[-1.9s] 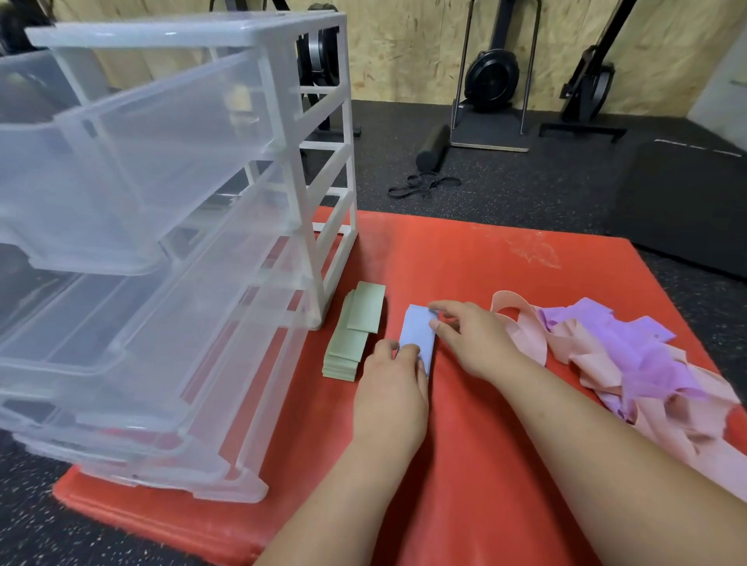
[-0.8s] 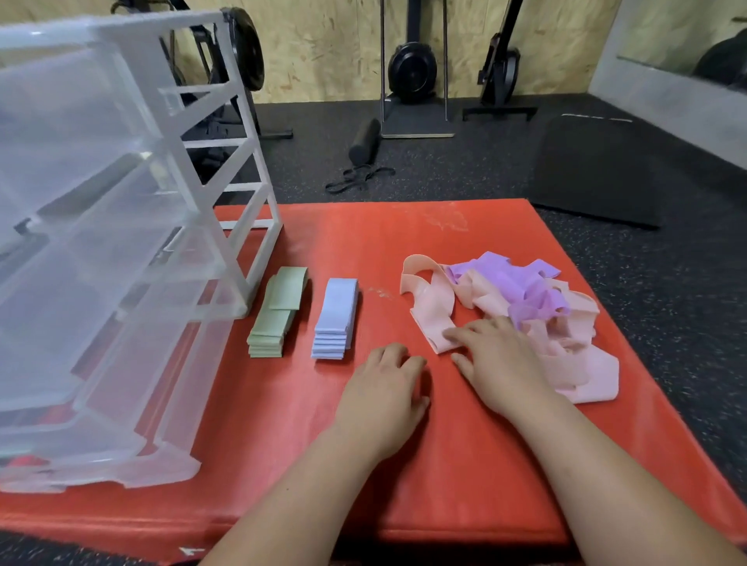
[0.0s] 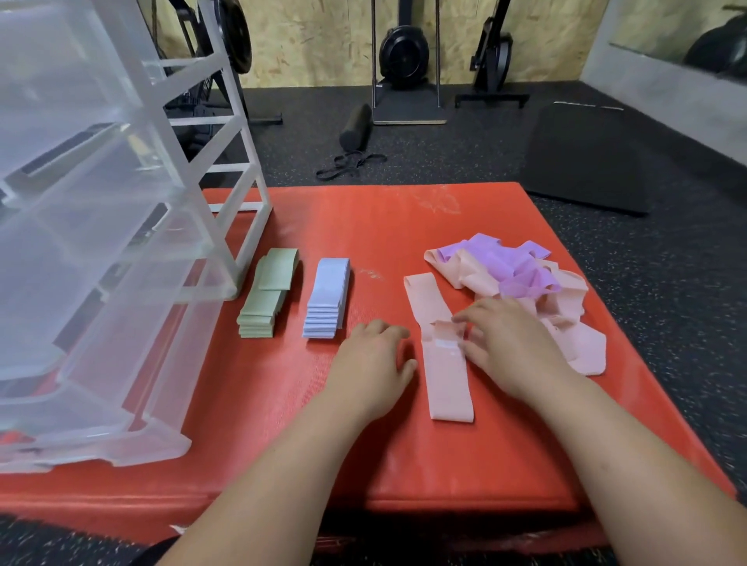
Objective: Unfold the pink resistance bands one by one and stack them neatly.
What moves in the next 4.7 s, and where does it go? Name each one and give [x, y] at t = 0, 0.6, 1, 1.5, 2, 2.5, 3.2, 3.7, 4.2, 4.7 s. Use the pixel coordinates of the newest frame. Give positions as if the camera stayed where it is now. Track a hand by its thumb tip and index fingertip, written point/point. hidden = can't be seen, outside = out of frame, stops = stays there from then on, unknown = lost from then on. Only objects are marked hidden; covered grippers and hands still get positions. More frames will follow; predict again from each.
pink resistance band: [442, 347] [435, 354] [454, 380] [429, 458] [424, 450] [430, 426] [431, 429] [438, 428] stops
pink resistance band: hidden hidden hidden hidden hidden hidden hidden [535, 324] [553, 324] [557, 325]
left hand: [412, 358]/[407, 328] [421, 335]/[415, 299] [429, 421]/[424, 411] [364, 495]/[357, 463] [338, 415]/[324, 428] [324, 400]/[322, 399] [329, 401]/[320, 382] [403, 385]/[399, 371] [430, 347]/[429, 338] [448, 376]/[445, 355]
right hand: [462, 341]/[454, 320] [433, 328]/[431, 326] [498, 331]/[495, 323] [534, 390]/[537, 396] [528, 407]/[535, 427] [531, 422]/[553, 430] [529, 428]/[559, 432] [528, 348]/[534, 335] [569, 310]/[572, 296] [561, 338]/[549, 305]

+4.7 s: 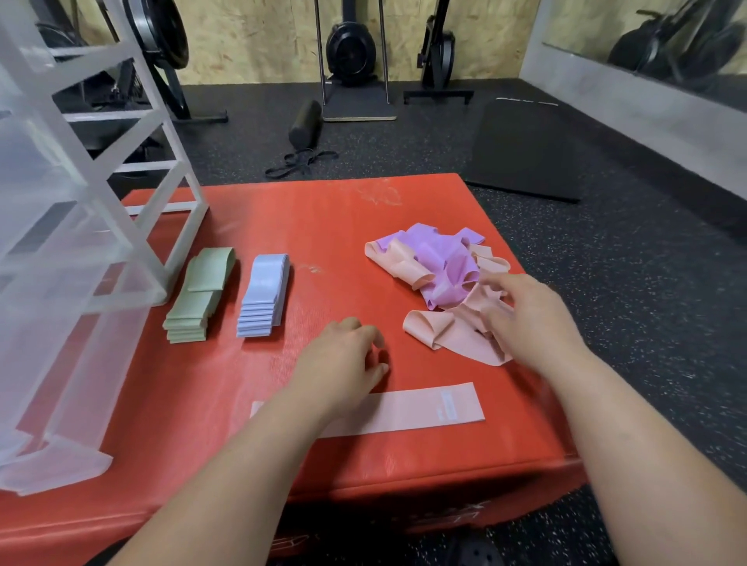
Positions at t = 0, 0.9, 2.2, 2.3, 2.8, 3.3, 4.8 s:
pink resistance band: [484, 303] [487, 283] [374, 320] [369, 311] [362, 324] [370, 345] [369, 404]
left hand: [386, 362]/[383, 342] [381, 358]/[383, 337] [345, 309]/[348, 313] [320, 296]/[324, 297] [257, 297]/[263, 301] [265, 313]/[264, 328] [256, 402]/[248, 411]
right hand: [489, 316]/[477, 285] [492, 252]/[502, 239] [391, 356]/[390, 346] [407, 346]/[405, 339] [451, 337]/[445, 327] [453, 363]/[440, 336] [466, 385]/[473, 387]

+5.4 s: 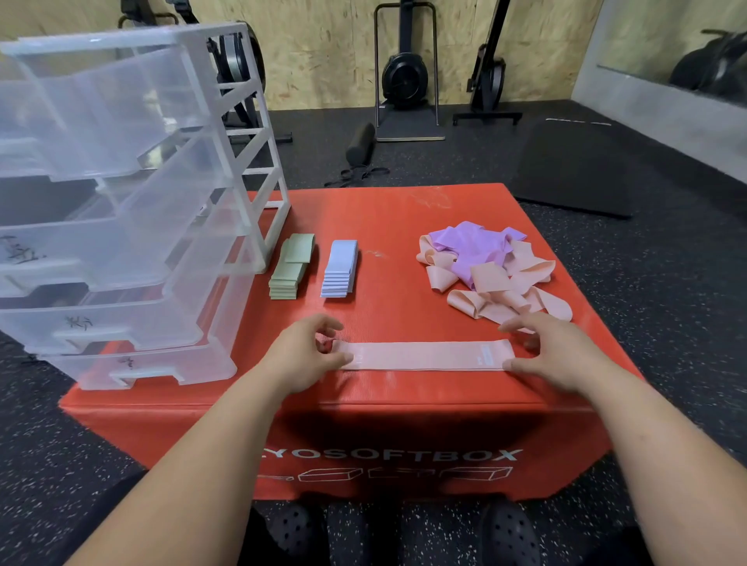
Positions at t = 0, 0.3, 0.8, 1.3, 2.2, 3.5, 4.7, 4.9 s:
pink resistance band: [502, 309] [502, 309] [502, 309] [502, 309] [503, 271] [400, 287] [393, 289] [402, 274]
left hand: [350, 356]/[343, 330] [345, 373]/[349, 342] [356, 351]/[351, 325] [410, 325]/[409, 308] [447, 293]/[451, 285] [374, 258]/[384, 252] [396, 258]/[395, 266] [390, 252]/[392, 251]
right hand: [506, 373]/[501, 337] [508, 375]/[500, 350] [508, 341]/[506, 322] [553, 300]/[552, 291] [521, 255]/[532, 233] [413, 289]/[404, 270] [404, 281]/[403, 251] [399, 282]/[398, 261]

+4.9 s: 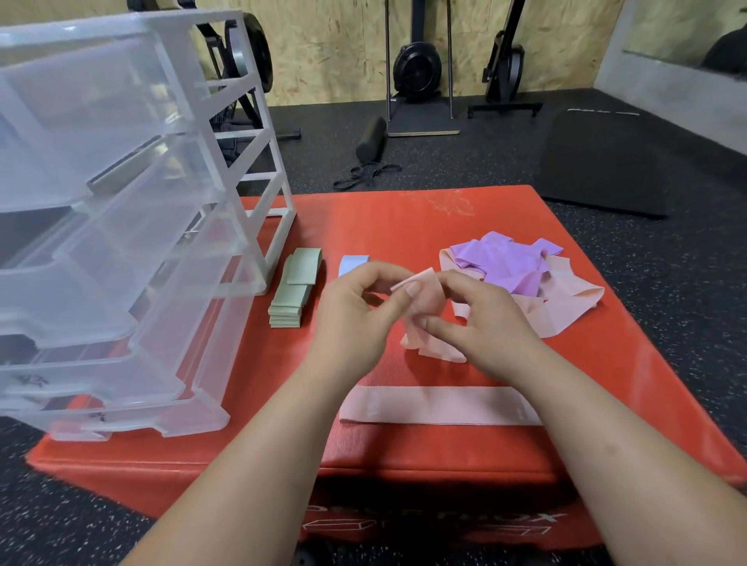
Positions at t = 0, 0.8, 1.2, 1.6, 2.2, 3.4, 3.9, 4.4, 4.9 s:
pink resistance band: [425, 315] [415, 317] [431, 349] [448, 373] [449, 397] [447, 401] [450, 406] stops
pink resistance band: [563, 301] [563, 301] [563, 301] [563, 301] [563, 301] [563, 301] [563, 301] [534, 304] [560, 326]
left hand: [410, 287]/[413, 287] [310, 281]/[312, 272] [321, 337]/[320, 325] [327, 380]/[330, 369] [340, 392]/[357, 378] [356, 427]/[363, 394] [387, 393]/[389, 365] [442, 354]/[444, 331] [457, 347]/[459, 328]
right hand: [421, 322]/[419, 295] [510, 360]/[524, 364] [540, 381]/[560, 381] [567, 390]/[557, 361] [558, 385]/[556, 361] [552, 434]/[541, 403] [539, 379]/[534, 352] [515, 324]/[519, 296] [595, 351]/[569, 348]

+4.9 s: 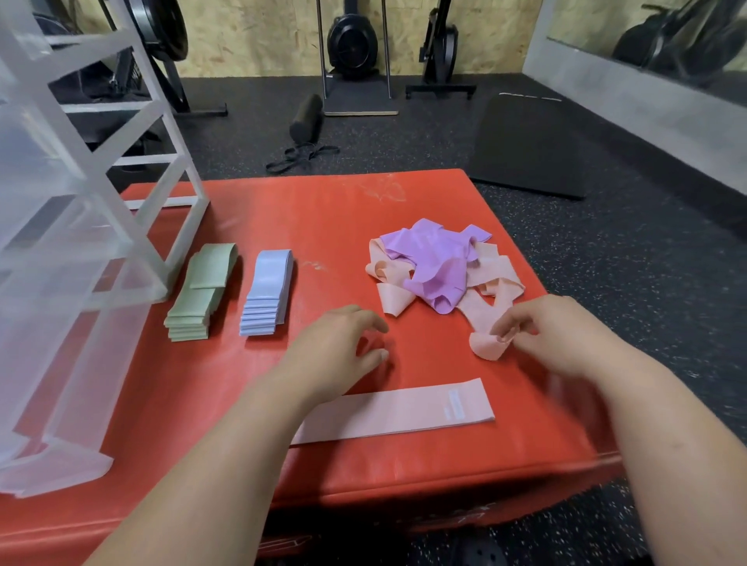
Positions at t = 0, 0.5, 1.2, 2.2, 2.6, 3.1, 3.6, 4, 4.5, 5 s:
pink resistance band: [487, 317] [499, 323] [492, 319] [392, 310] [347, 324] [341, 312] [327, 306] [285, 293] [297, 303] [343, 294]
left hand: [384, 348]/[386, 326] [404, 356]/[404, 337] [402, 348]/[402, 335] [351, 286]/[359, 280] [326, 287]/[314, 301] [309, 285]/[325, 284] [299, 269]/[304, 275] [260, 251]/[266, 252] [261, 253]/[269, 256] [264, 274]/[265, 272]
right hand: [520, 340]/[496, 340] [515, 359]/[512, 332] [495, 343]/[515, 340] [399, 306]/[396, 293] [351, 326]/[357, 311] [342, 284]/[336, 276] [339, 316]/[338, 306] [376, 339]/[367, 316] [353, 362]/[357, 346] [436, 303]/[448, 302]

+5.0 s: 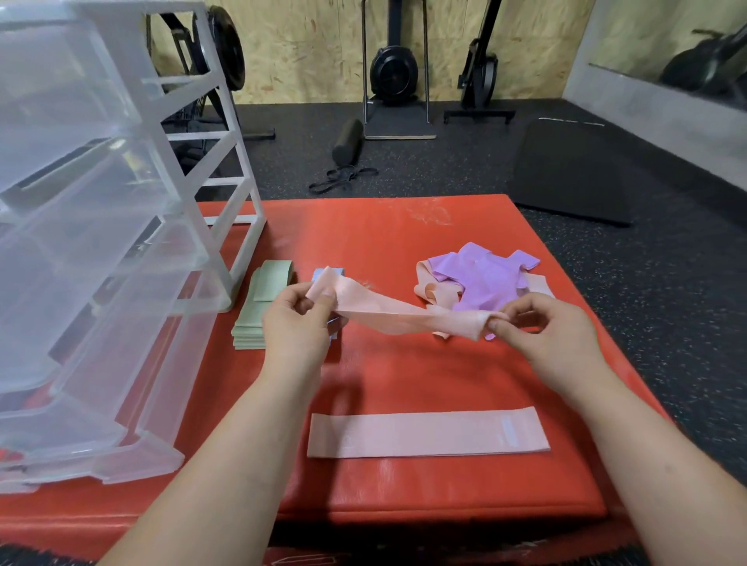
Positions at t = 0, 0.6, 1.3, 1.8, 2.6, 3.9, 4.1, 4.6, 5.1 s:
pink resistance band: [399, 314] [445, 349] [432, 368] [427, 358] [411, 368] [463, 337] [459, 368] [462, 377] [464, 354]
left hand: [327, 291]/[327, 290] [362, 320]/[366, 314] [364, 331]/[367, 324] [367, 331]/[369, 320] [360, 334]/[363, 323] [372, 336]/[372, 330] [374, 348]/[373, 341] [371, 345]/[371, 348] [367, 333]/[367, 338]
right hand: [490, 328]/[503, 327] [529, 367]/[515, 330] [520, 374]/[491, 365] [516, 360]/[508, 352] [469, 369]/[466, 354] [573, 337]/[563, 317] [558, 371]/[531, 345] [547, 394]/[537, 359] [557, 354]/[557, 346]

